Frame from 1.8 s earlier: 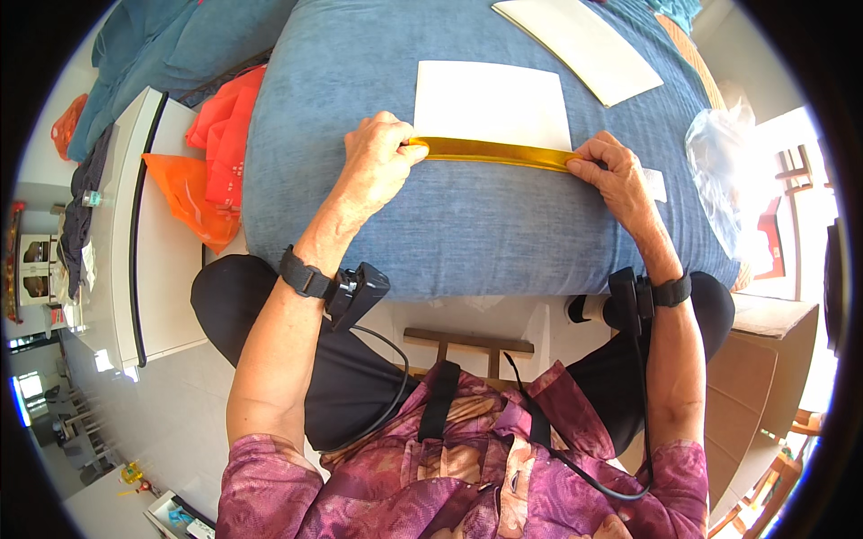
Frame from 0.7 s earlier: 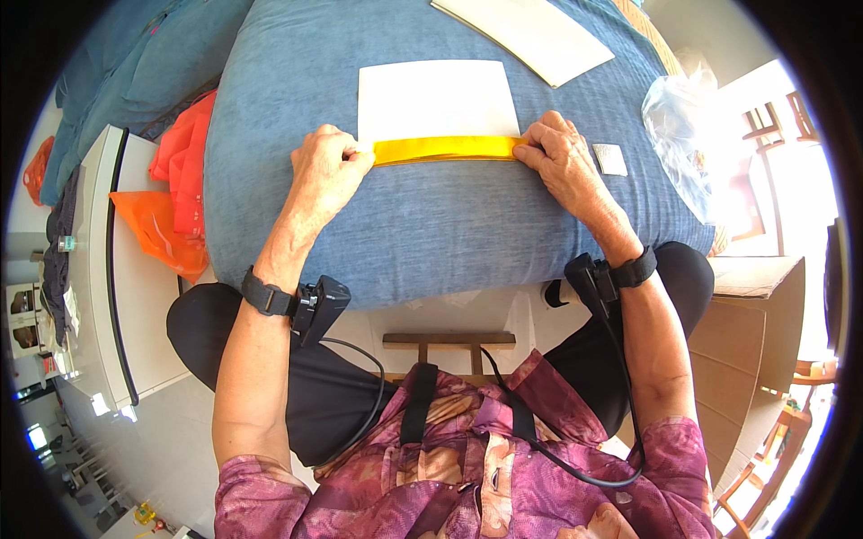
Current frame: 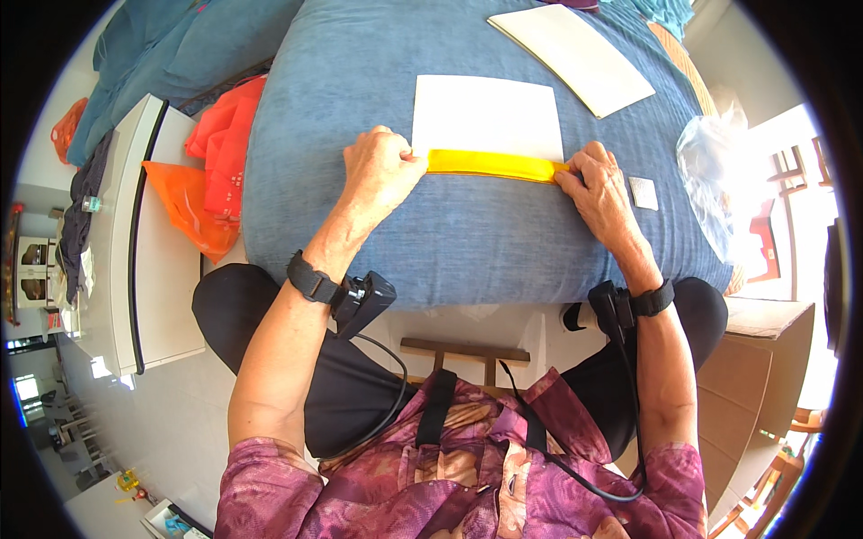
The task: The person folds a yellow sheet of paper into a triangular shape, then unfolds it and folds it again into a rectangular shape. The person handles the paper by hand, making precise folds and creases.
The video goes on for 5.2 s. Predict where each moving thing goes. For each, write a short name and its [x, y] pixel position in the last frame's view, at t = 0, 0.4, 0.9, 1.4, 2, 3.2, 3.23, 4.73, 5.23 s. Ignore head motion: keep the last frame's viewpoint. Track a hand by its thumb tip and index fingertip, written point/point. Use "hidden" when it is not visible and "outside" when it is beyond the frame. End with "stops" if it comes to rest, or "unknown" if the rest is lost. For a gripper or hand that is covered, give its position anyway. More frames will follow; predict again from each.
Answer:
left hand: [418, 158]/[400, 164] [419, 157]/[402, 163] [414, 161]/[402, 163] [415, 160]/[402, 163] [413, 155]/[401, 159] [410, 157]/[401, 156] [410, 158]/[401, 156] [508, 236]/[460, 162] [481, 225]/[435, 161]
right hand: [560, 173]/[570, 178] [559, 173]/[568, 177] [558, 172]/[569, 178] [560, 174]/[573, 162] [547, 187]/[539, 170] [482, 222]/[489, 162] [480, 223]/[487, 163] [480, 225]/[494, 163] [480, 224]/[494, 165]

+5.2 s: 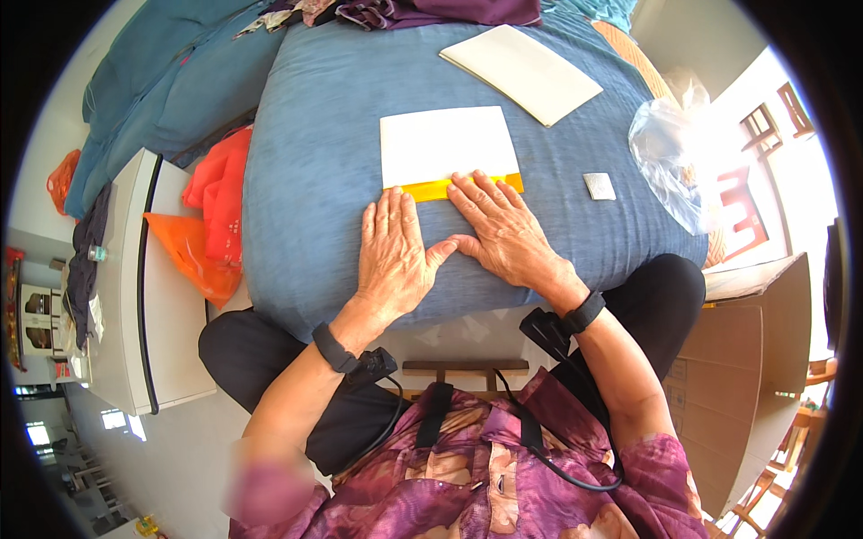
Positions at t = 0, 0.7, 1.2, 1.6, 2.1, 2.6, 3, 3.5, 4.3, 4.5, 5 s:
white paper sheet with gold foil side: [449, 152] [447, 154] [449, 152] [450, 154] [450, 150] [448, 146] [435, 208] [457, 222] [447, 207] [443, 201] [437, 200]
left hand: [452, 243]/[404, 192] [450, 241]/[405, 193] [446, 242]/[403, 195] [423, 247]/[387, 199] [389, 199]/[360, 191] [379, 163]/[365, 174] [389, 173]/[359, 156] [398, 182]/[367, 150] [387, 180]/[389, 172] [379, 176]/[379, 171] [376, 176]/[374, 169]
right hand: [450, 242]/[457, 188] [475, 234]/[497, 173] [457, 239]/[465, 183] [452, 236]/[461, 184] [472, 196]/[470, 181] [485, 186]/[481, 180] [499, 181]/[487, 184] [490, 174]/[482, 176] [517, 160]/[505, 141] [581, 159]/[580, 147] [604, 187]/[611, 169]

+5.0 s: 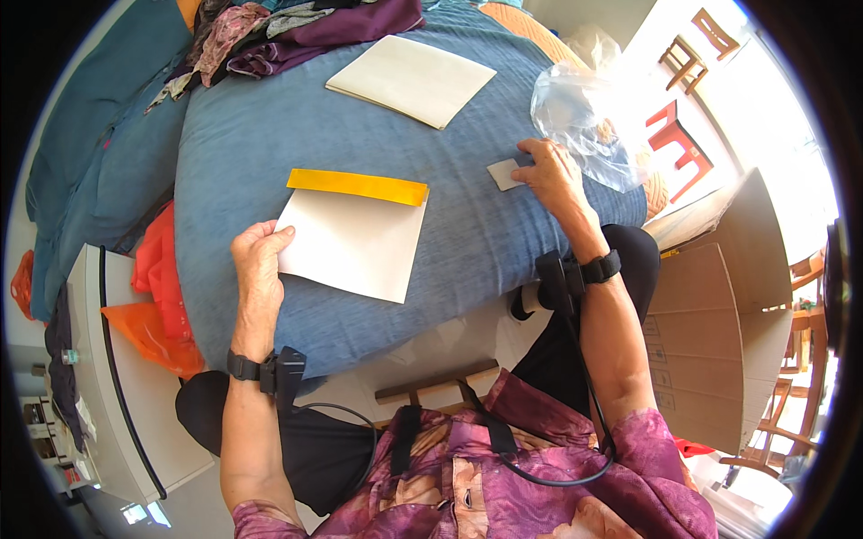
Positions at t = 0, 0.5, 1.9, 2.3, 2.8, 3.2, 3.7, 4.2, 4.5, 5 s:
small silver foil square: [506, 174] [504, 176] [510, 156] [505, 163] [500, 172] [500, 171] [498, 170] [498, 166] [499, 165] [510, 157]
right hand: [517, 172]/[521, 150] [502, 193]/[504, 164] [514, 156]/[513, 151] [510, 163]/[512, 158] [510, 174]/[512, 170] [513, 171]/[512, 166] [506, 178]/[508, 171] [507, 169]/[510, 168] [509, 163]/[511, 161] [514, 160]/[518, 148]

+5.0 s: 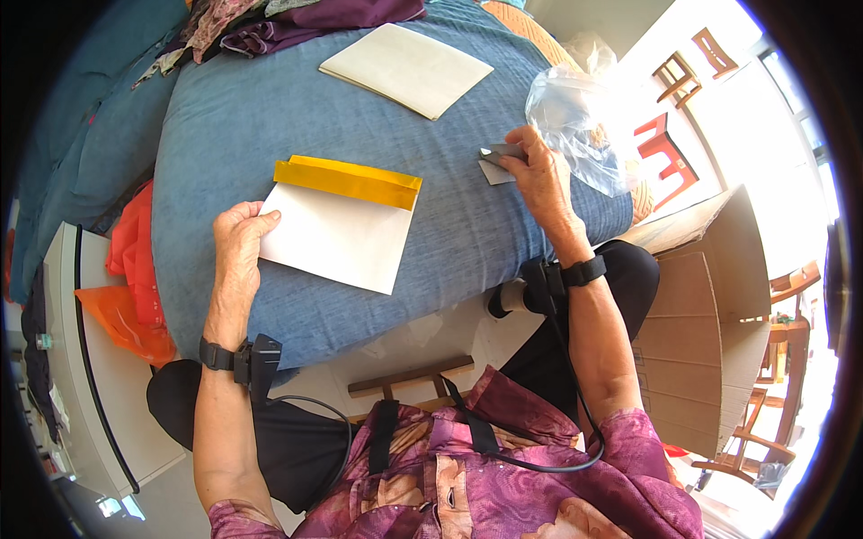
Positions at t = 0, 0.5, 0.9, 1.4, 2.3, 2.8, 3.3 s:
small silver foil square: [503, 152] [509, 150] [504, 152] [498, 152] [512, 145] [517, 142] [362, 250]
right hand: [505, 157]/[510, 144] [506, 152]/[520, 138] [505, 154]/[509, 144] [503, 158]/[501, 156] [506, 152]/[511, 151] [523, 135]/[522, 126] [393, 247]/[374, 241]

